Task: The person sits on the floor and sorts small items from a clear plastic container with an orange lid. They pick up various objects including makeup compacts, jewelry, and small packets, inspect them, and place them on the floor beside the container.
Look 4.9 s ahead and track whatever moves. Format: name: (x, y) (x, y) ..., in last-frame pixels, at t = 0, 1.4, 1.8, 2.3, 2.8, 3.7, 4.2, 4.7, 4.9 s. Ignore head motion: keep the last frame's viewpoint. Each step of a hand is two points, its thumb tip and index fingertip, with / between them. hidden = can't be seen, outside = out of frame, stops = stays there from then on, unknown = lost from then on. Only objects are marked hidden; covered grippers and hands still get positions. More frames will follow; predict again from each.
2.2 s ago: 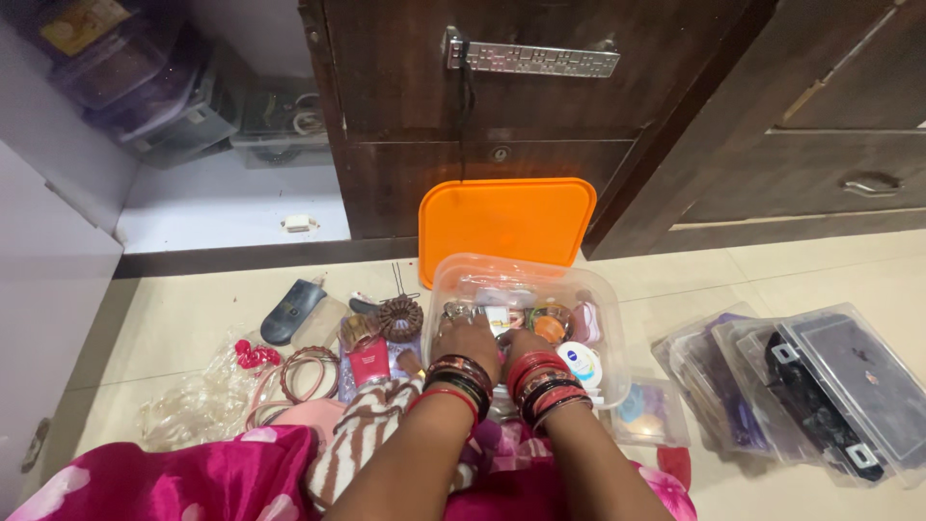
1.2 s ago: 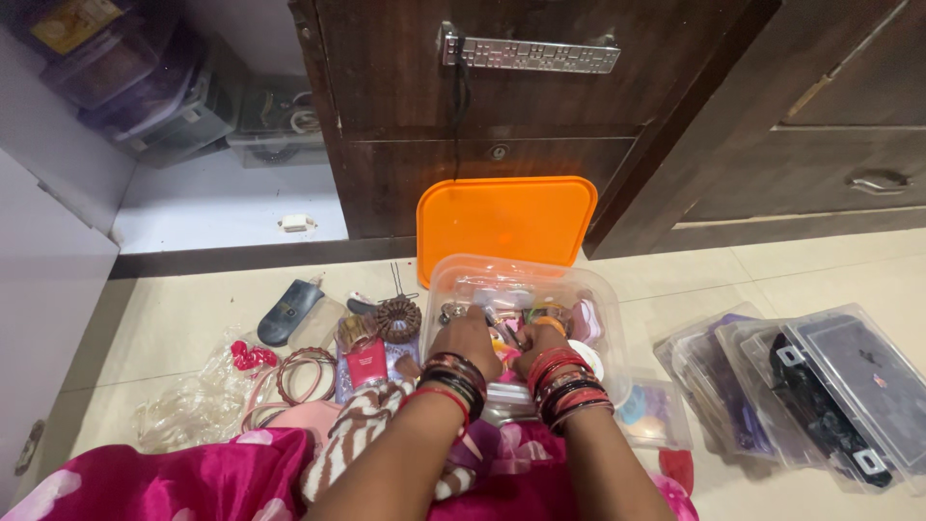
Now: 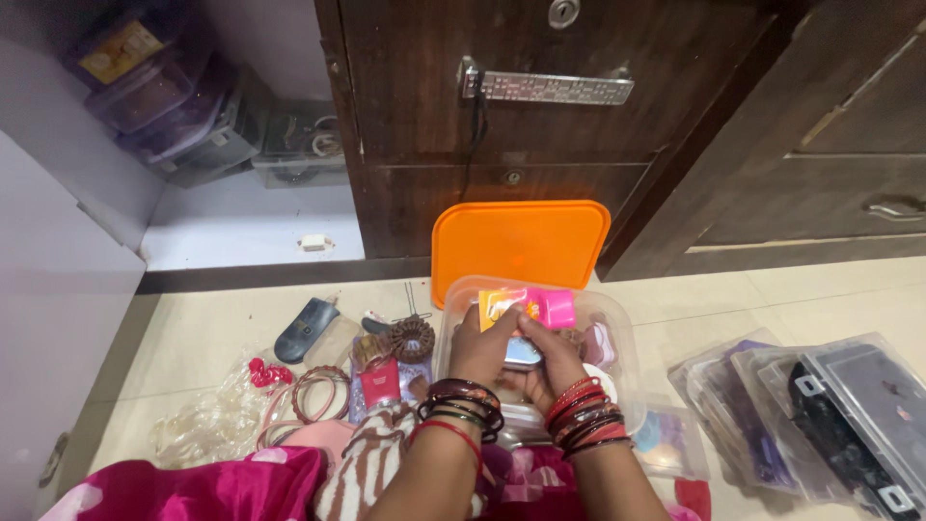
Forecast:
pink and yellow cosmetic tube: (527, 307) (534, 339) (574, 340) (570, 334) (545, 355) (505, 339) (440, 317) (361, 358) (364, 357)
silver compact case: (521, 352) (521, 366) (521, 356) (521, 342) (521, 327) (500, 371) (472, 344) (396, 371) (399, 371)
brown and white striped cloth: (376, 453) (468, 429) (540, 351) (533, 332) (493, 519) (412, 499) stops
left hand: (516, 309)/(504, 311) (471, 386)/(461, 367) (544, 376)/(558, 347) (537, 360)/(561, 324) (528, 481)/(497, 480) (485, 359)/(481, 311) (448, 337)/(424, 312) (375, 370)/(357, 366) (378, 372)/(349, 362)
right hand: (528, 317)/(507, 322) (528, 336)/(516, 335) (543, 336)/(531, 318) (539, 352)/(539, 322) (543, 345)/(541, 334) (509, 355)/(501, 331) (468, 359)/(466, 315) (391, 393)/(394, 345) (392, 396)/(392, 358)

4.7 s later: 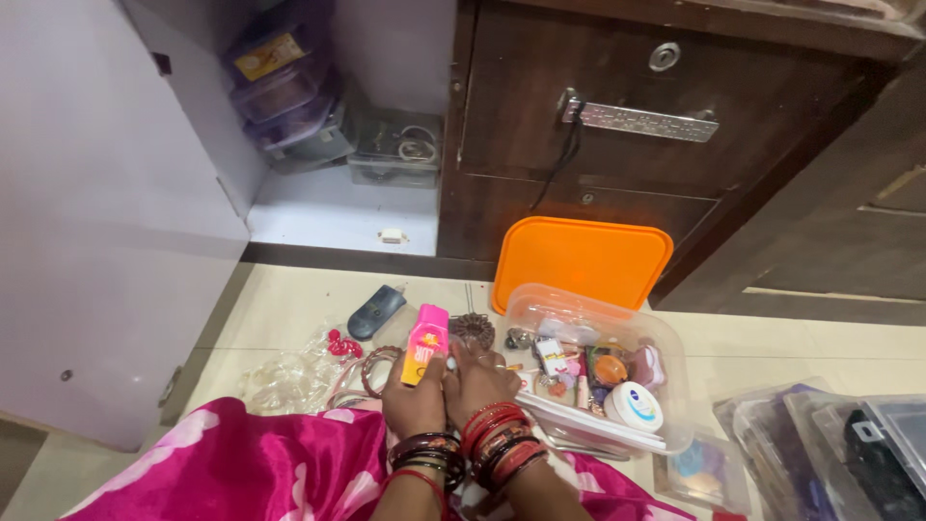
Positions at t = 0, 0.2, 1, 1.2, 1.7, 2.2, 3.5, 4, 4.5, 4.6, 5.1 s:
pink and yellow cosmetic tube: (425, 344) (430, 344) (438, 345) (433, 347) (434, 302) stops
small white jewelry card packet: (550, 353) (550, 353) (550, 353) (550, 353) (550, 353) hidden (501, 358) (476, 360) (455, 362) stops
white Nivea cream jar: (634, 407) (634, 407) (634, 407) (634, 407) (634, 407) (634, 407) (634, 407) (634, 407) (634, 397) (631, 393) (618, 353)
left hand: (438, 357)/(420, 351) (442, 359)/(415, 346) (446, 369)/(413, 335) (446, 370)/(411, 344) (549, 389)/(547, 387) (545, 365)/(543, 354) (485, 361)/(508, 350) (481, 354)/(480, 323) (625, 404)/(613, 384) (625, 402)/(611, 383) (605, 347)/(602, 337)
right hand: (449, 381)/(456, 338) (450, 383)/(453, 349) (531, 383)/(534, 362) (583, 369)/(587, 357) (562, 379)/(559, 373) (543, 379)/(546, 348) (516, 361)/(513, 342) (505, 365)/(501, 350) (631, 404)/(643, 401) (630, 402)/(641, 403) (616, 350)/(622, 354)

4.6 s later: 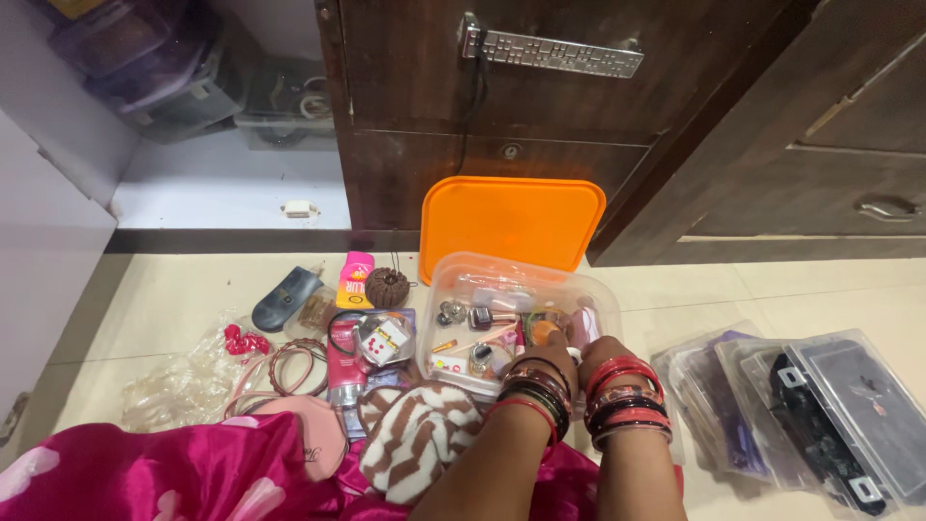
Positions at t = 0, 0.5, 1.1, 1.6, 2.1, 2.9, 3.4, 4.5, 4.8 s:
white Nivea cream jar: (574, 355) (556, 316) (404, 306) (393, 318) (396, 312) (402, 303) stops
left hand: (567, 366)/(553, 348) (538, 313)/(537, 302) (395, 294)/(390, 280) (393, 308)/(376, 293) (392, 295)/(369, 279) (508, 294)/(521, 289) (548, 360)/(558, 328) (517, 334)/(510, 338) (516, 335)/(518, 333)
right hand: (576, 363)/(587, 361) (556, 312)/(564, 315) (426, 327)/(418, 299) (416, 341)/(413, 316) (426, 337)/(426, 309) (530, 333)/(524, 331) (554, 352)/(557, 355) (511, 361)/(521, 350) (502, 351)/(503, 350)

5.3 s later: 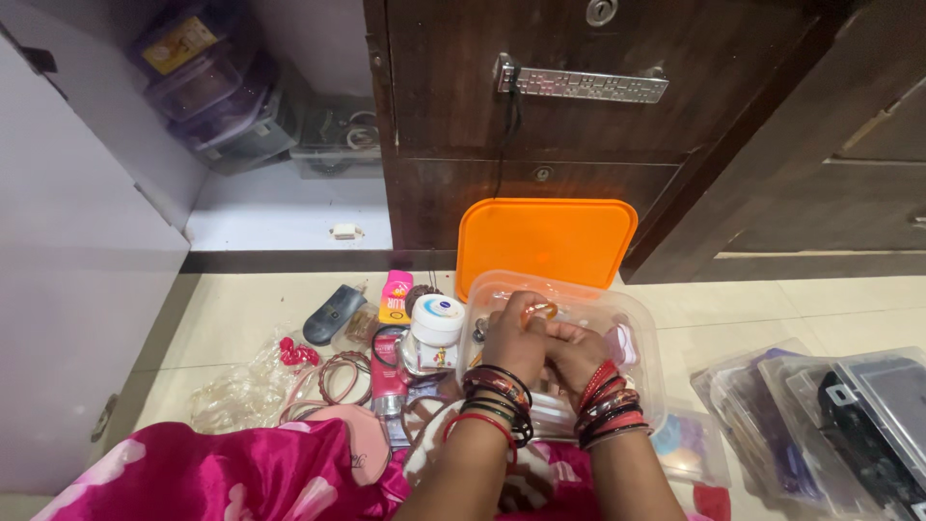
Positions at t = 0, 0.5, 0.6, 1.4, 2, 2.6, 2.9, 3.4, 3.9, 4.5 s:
small orange container: (538, 311) (419, 302) (417, 315) (400, 294) (387, 278) stops
black blush compact: hidden (567, 352) (567, 352) (567, 352) (574, 347) (580, 342) (576, 332) (529, 322) (386, 306) (380, 294)
left hand: (538, 318)/(538, 302) (468, 304)/(470, 294) (432, 308)/(433, 298) (408, 340)/(405, 318) (531, 305)/(535, 305) (575, 366)/(568, 366) (559, 344)/(562, 331) (517, 336)/(505, 299) (384, 317)/(374, 312) (492, 295)/(499, 280)
right hand: (535, 335)/(530, 333) (461, 324)/(446, 313) (436, 322)/(416, 316) (389, 336)/(400, 347) (536, 339)/(527, 330) (578, 373)/(591, 368) (576, 352)/(581, 354) (555, 343)/(562, 323) (408, 321)/(395, 312) (514, 315)/(505, 304)

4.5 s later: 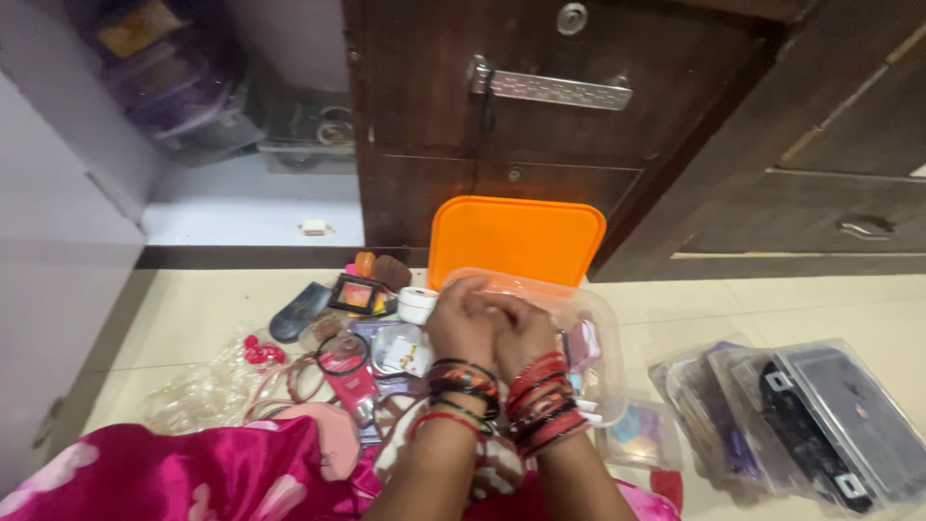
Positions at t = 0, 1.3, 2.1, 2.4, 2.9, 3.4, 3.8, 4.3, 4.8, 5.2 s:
pale pink cosmetic case: (583, 342) hidden (367, 301) (371, 318) (385, 321) (385, 321) (385, 321) hidden hidden hidden
square shimmer makeup palette: (535, 348) (535, 348) (535, 348) (535, 348) (538, 342) (541, 337) (519, 303) (384, 316) (386, 329) (386, 333)
left hand: (472, 293)/(480, 279) (562, 337)/(550, 334) (364, 310)/(338, 305) (360, 323)/(341, 313) (513, 309)/(516, 303) (543, 343)/(536, 342) (507, 311)/(506, 304) (369, 324)/(357, 304) (369, 333)/(351, 313) (367, 324)/(343, 307)
right hand: (494, 313)/(485, 303) (572, 350)/(567, 351) (381, 317)/(389, 303) (374, 326)/(380, 306) (518, 321)/(520, 321) (548, 347)/(554, 352) (524, 311)/(534, 301) (402, 330)/(409, 311) (411, 339)/(420, 303) (445, 336)/(449, 302)

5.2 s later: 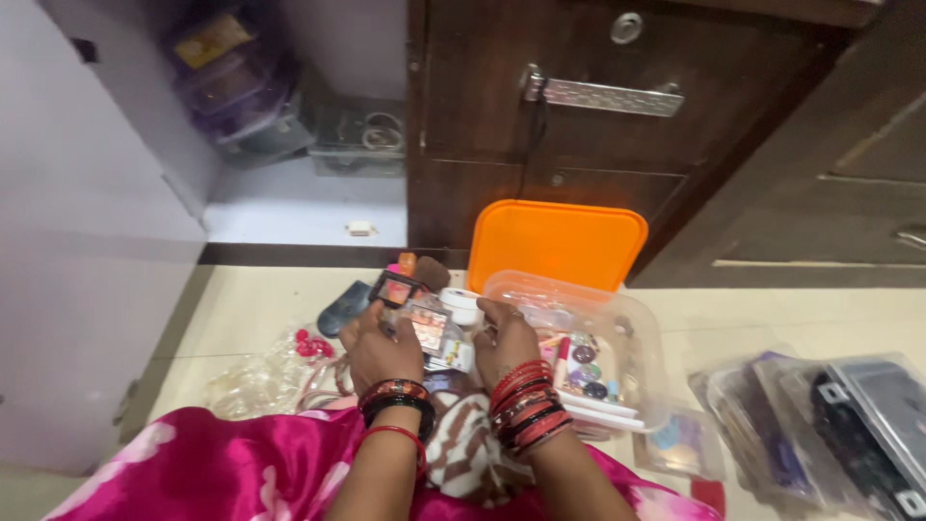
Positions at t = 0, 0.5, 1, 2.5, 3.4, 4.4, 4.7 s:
pink-capped lipstick tube: (560, 359) hidden hidden (469, 296) (551, 327) (554, 289) (549, 292)
long flat white packet: (596, 411) (596, 411) (596, 411) (596, 411) (596, 411) (568, 353) (595, 322)
left hand: (408, 319)/(386, 301) (568, 322)/(569, 321) (576, 372)/(562, 362) (474, 319)/(462, 300) (539, 350)/(525, 326) (555, 300)/(534, 300) (556, 301)/(530, 304)
right hand: (483, 333)/(486, 300) (575, 334)/(574, 328) (571, 387)/(574, 377) (494, 344)/(491, 317) (543, 369)/(561, 349) (570, 373)/(570, 359) (579, 334)/(571, 325)

